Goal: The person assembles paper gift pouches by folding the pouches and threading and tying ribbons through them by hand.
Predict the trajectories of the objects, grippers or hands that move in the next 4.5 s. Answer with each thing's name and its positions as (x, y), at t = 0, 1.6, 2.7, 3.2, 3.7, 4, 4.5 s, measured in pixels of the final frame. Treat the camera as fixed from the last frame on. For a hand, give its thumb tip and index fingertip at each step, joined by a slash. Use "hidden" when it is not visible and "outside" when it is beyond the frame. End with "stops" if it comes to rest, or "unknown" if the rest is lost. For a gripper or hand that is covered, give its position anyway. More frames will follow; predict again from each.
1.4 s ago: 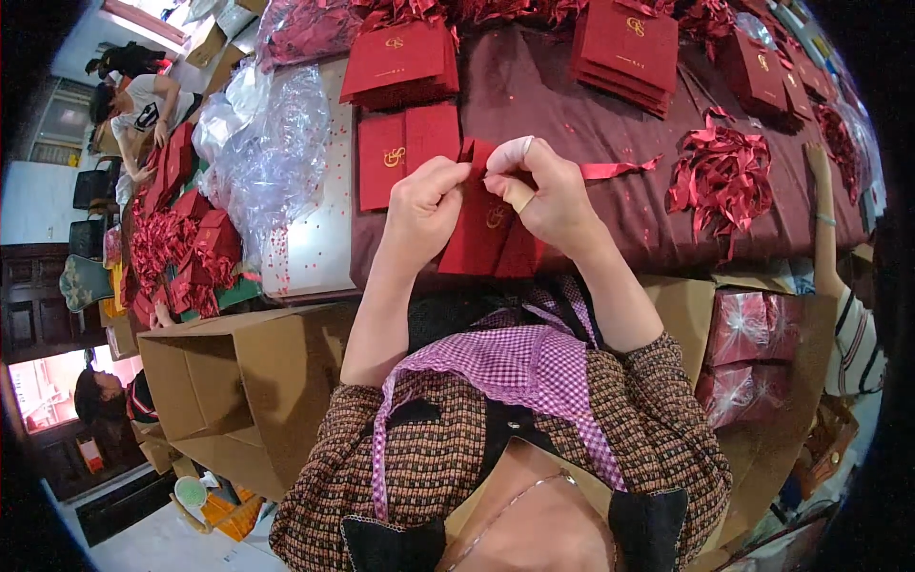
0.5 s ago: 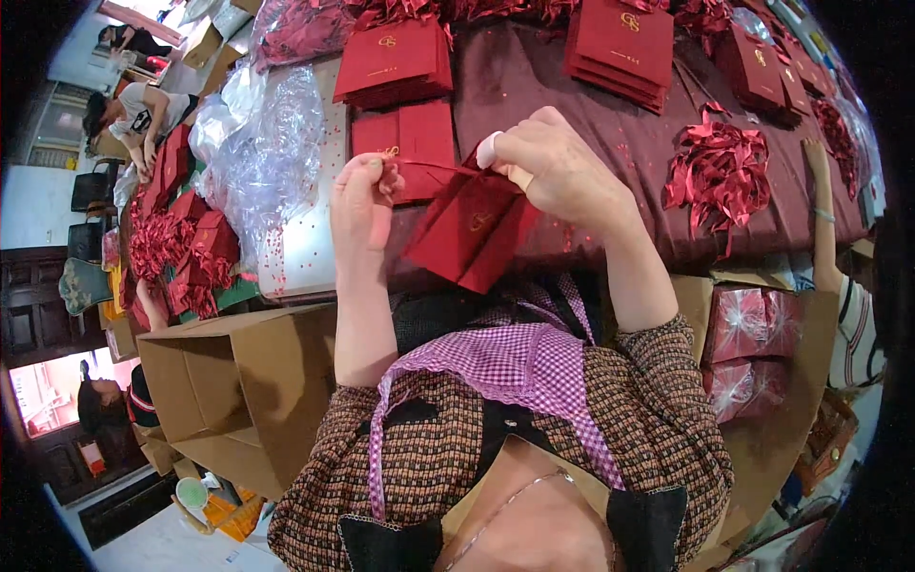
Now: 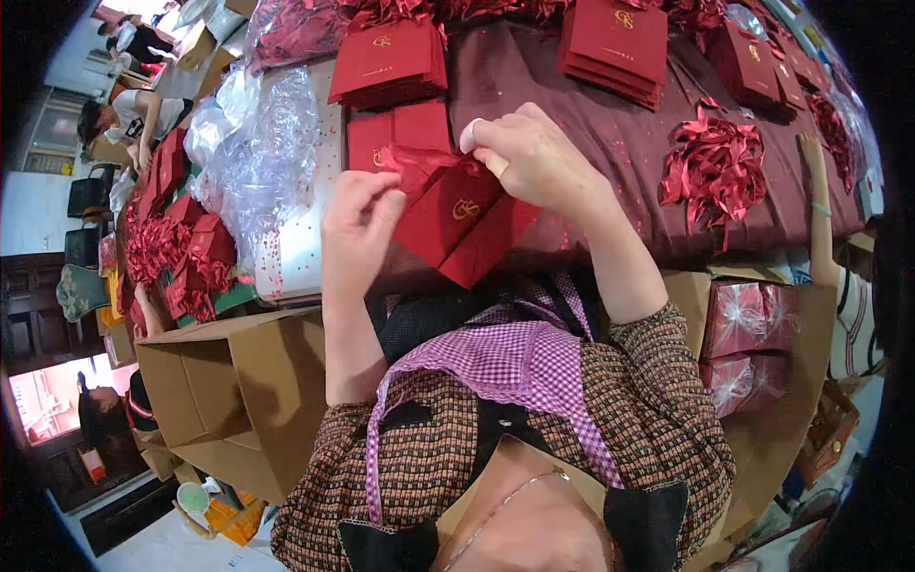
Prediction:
red paper gift pouch with gold logo: (465, 219) (489, 192) (489, 192) (493, 192) (498, 186) (477, 193) (509, 147)
red satin ribbon: (426, 157) (514, 152) (521, 160) (492, 169) (489, 162) (471, 173) (518, 121)
left hand: (396, 194)/(387, 177) (532, 358)/(553, 351) (489, 356)/(497, 357) (430, 207)/(421, 195) (444, 197)/(433, 181) (430, 212)/(426, 201) (466, 156)/(465, 140)
right hand: (482, 154)/(478, 148) (600, 190)/(589, 162) (586, 193)/(588, 186) (529, 205)/(530, 193) (491, 215)/(494, 203) (474, 224)/(479, 211) (535, 163)/(534, 150)

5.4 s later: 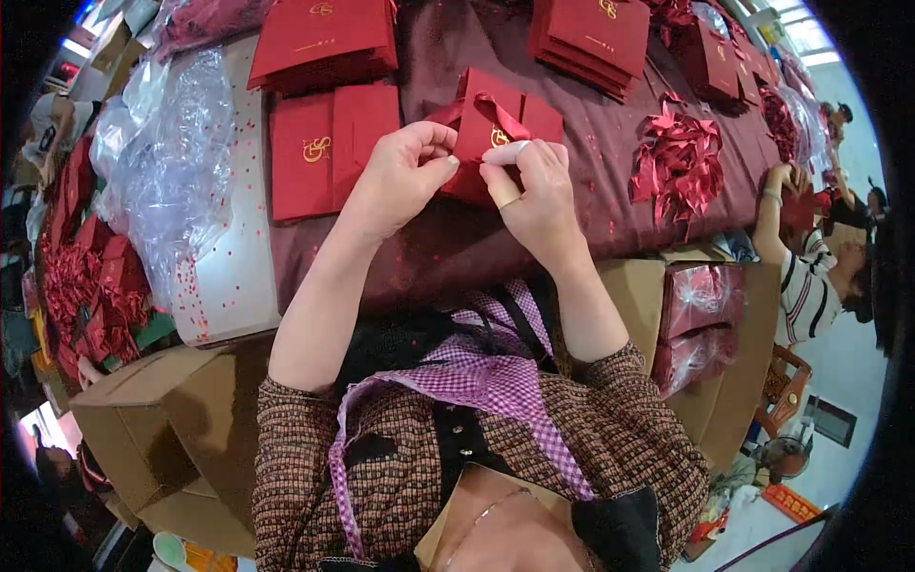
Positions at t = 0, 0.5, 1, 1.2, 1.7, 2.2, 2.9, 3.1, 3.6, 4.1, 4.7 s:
red paper gift pouch with gold logo: (500, 140) (505, 118) (501, 121) (515, 133) (515, 217) (518, 243) (584, 191) (560, 192) (490, 196) (473, 188) (480, 187)
red satin ribbon: (502, 117) (494, 107) (501, 96) (507, 106) (490, 139) (471, 177) (529, 81) (478, 91) (417, 106) (403, 108) (413, 107)
red satin ribbon: hidden hidden hidden hidden hidden hidden hidden hidden hidden (661, 170) (567, 135)
left hand: (456, 160)/(462, 143) (450, 151)/(456, 141) (458, 162)/(477, 140) (457, 161)/(467, 150) (462, 184)/(462, 186) (410, 121)/(425, 136) (439, 131)/(475, 126) (456, 147)/(480, 123) (437, 143)/(443, 134) (424, 145)/(430, 132) (440, 142)/(446, 132)
right hand: (490, 166)/(497, 161) (484, 161)/(490, 153) (493, 152)/(501, 147) (489, 169)/(494, 157) (490, 190)/(488, 164) (534, 241)/(544, 230) (570, 94)/(511, 98) (519, 95)/(474, 105) (578, 132)/(571, 112) (633, 183)/(637, 180) (605, 135)/(600, 123)

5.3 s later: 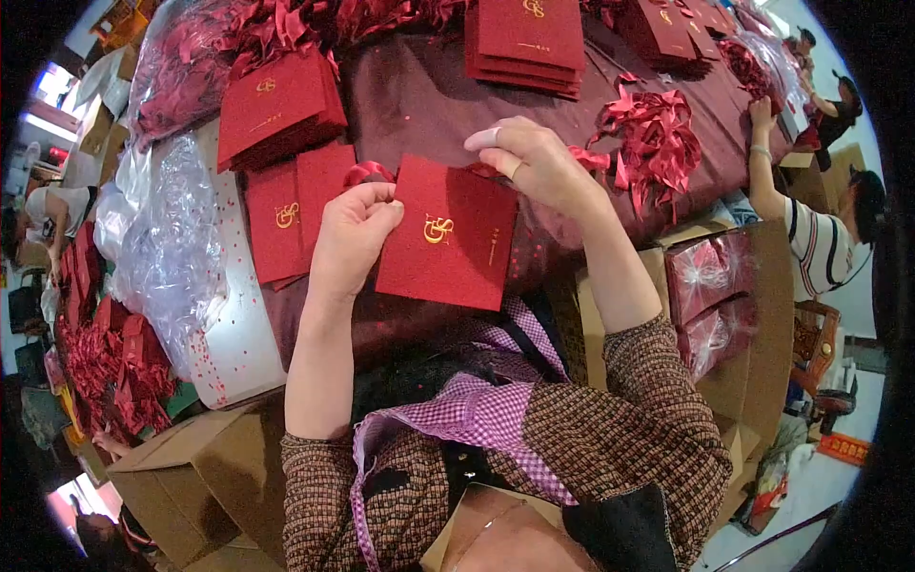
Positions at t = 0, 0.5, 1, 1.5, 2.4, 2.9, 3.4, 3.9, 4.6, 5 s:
red paper gift pouch with gold logo: (449, 233) (447, 242) (439, 234) (438, 230) (445, 255) (454, 250) (460, 233) (470, 248) (476, 247) (470, 240)
red satin ribbon: (369, 173) (374, 177) (367, 171) (366, 170) (367, 179) (366, 177) (376, 174) (381, 182) (394, 231) (402, 186)
red satin ribbon: (583, 160) (583, 163) (558, 183) (558, 185) (559, 185) (561, 182) (560, 177) (556, 161) (447, 170) (486, 193)
left hand: (400, 202)/(406, 193) (405, 210)/(411, 200) (402, 208)/(403, 188) (400, 207)/(402, 183) (410, 210)/(413, 187) (409, 205)/(413, 182) (412, 208)/(420, 180) (419, 207)/(425, 203) (374, 184)/(369, 172) (416, 235)/(404, 230)
right hand: (488, 154)/(477, 142) (481, 148)/(480, 141) (441, 198)/(440, 186) (441, 197)/(441, 184) (432, 207)/(432, 198) (427, 202)/(426, 186) (447, 190)/(450, 185) (440, 181)/(426, 169) (492, 165)/(487, 160) (559, 127)/(543, 107)

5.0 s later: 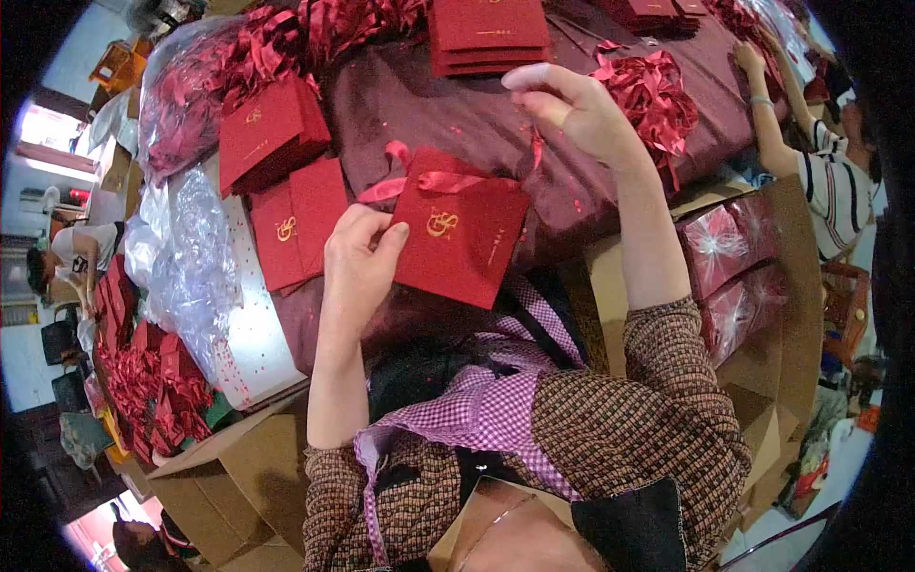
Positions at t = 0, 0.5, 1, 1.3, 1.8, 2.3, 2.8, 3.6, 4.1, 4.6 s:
red paper gift pouch with gold logo: (455, 229) (441, 200) (448, 175) (446, 175) (443, 172) (441, 165) stops
red satin ribbon: (383, 186) (369, 171) (370, 159) (370, 162) (371, 160) (363, 164) (359, 161) (349, 174) (371, 158) (373, 158)
red satin ribbon: (465, 182) (489, 138) (488, 144) (440, 145) (434, 153) (426, 151) (436, 150) (402, 157) (429, 141) (428, 141)
left hand: (401, 230)/(390, 227) (387, 199)/(379, 200) (393, 188)/(397, 184) (396, 205)/(400, 183) (397, 203)/(397, 179) (393, 213)/(390, 191) (384, 200)/(382, 202) (386, 204)/(389, 194) (408, 196)/(412, 178) (411, 198)/(416, 180)
right hand: (525, 106)/(506, 88) (566, 132)/(560, 121) (565, 195)/(549, 176) (485, 200)/(476, 191) (444, 212)/(442, 204) (422, 211)/(429, 208) (406, 223)/(418, 209) (409, 213)/(421, 208) (447, 201)/(455, 198) (436, 192)/(447, 191)

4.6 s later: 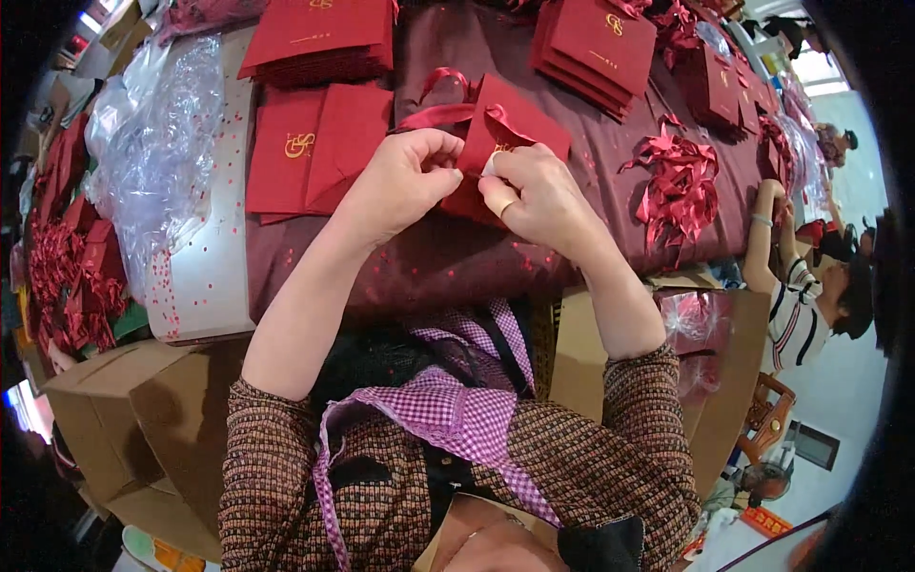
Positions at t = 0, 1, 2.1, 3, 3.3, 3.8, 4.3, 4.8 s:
red paper gift pouch with gold logo: (503, 150) (513, 161) (529, 293) (555, 287) (586, 262) (606, 256) (592, 264) (563, 255)
red satin ribbon: (437, 113) (441, 121) hidden hidden (645, 193) (620, 189) (660, 212) (587, 162)
red satin ribbon: (508, 126) (505, 129) (463, 218) (568, 234) (614, 217) (620, 246) (623, 227) (600, 203)
left hand: (459, 174)/(470, 157) (448, 186)/(453, 180) (424, 178)/(432, 179) (531, 259)/(549, 231) (558, 229)/(573, 208) (588, 233)/(592, 215) (577, 237)/(572, 229) (539, 225)/(526, 232)
right hand: (491, 181)/(499, 185) (480, 202)/(500, 199) (509, 272)/(509, 265) (643, 211)/(639, 187) (718, 208)/(707, 185) (665, 213)/(638, 198) (679, 181)/(674, 195) (602, 146)/(598, 156)

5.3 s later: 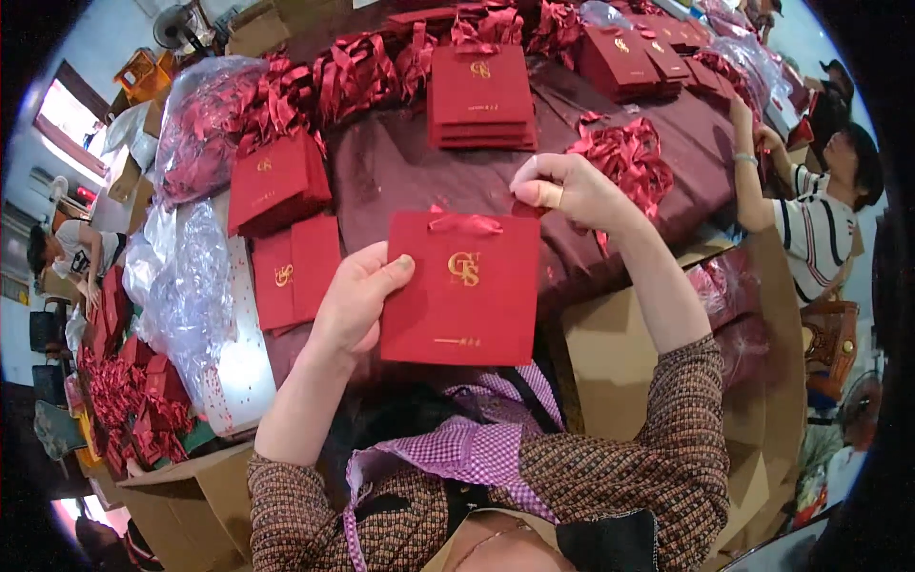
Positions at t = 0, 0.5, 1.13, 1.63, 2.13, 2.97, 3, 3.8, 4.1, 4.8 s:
red paper gift pouch with gold logo: (460, 287) (468, 87) (490, 100) (480, 93) stops
red satin ribbon: (465, 223) (468, 32) hidden hidden hidden hidden hidden hidden hidden hidden
red paper gift pouch with gold logo: (296, 272) (296, 272) (296, 272) (296, 272) (304, 272) (381, 267) (382, 267) (392, 269) (396, 268) (412, 274)
left hand: (406, 257)/(426, 245) (416, 56)/(428, 51) (479, 122)/(475, 92) (405, 80)/(397, 65) (276, 261)/(256, 269) (348, 262)/(326, 258) (347, 261)/(326, 259) (352, 247)/(348, 242) (359, 245)/(351, 239) (355, 244)/(357, 225)
right hand: (525, 187)/(521, 184) (524, 82)/(531, 49) (534, 97)/(537, 85) (550, 181)/(548, 173) (377, 217)/(375, 207) (386, 234)/(386, 221) (386, 235)/(386, 222) (379, 233)/(385, 225) (384, 235)/(390, 226) (390, 236)/(394, 228)

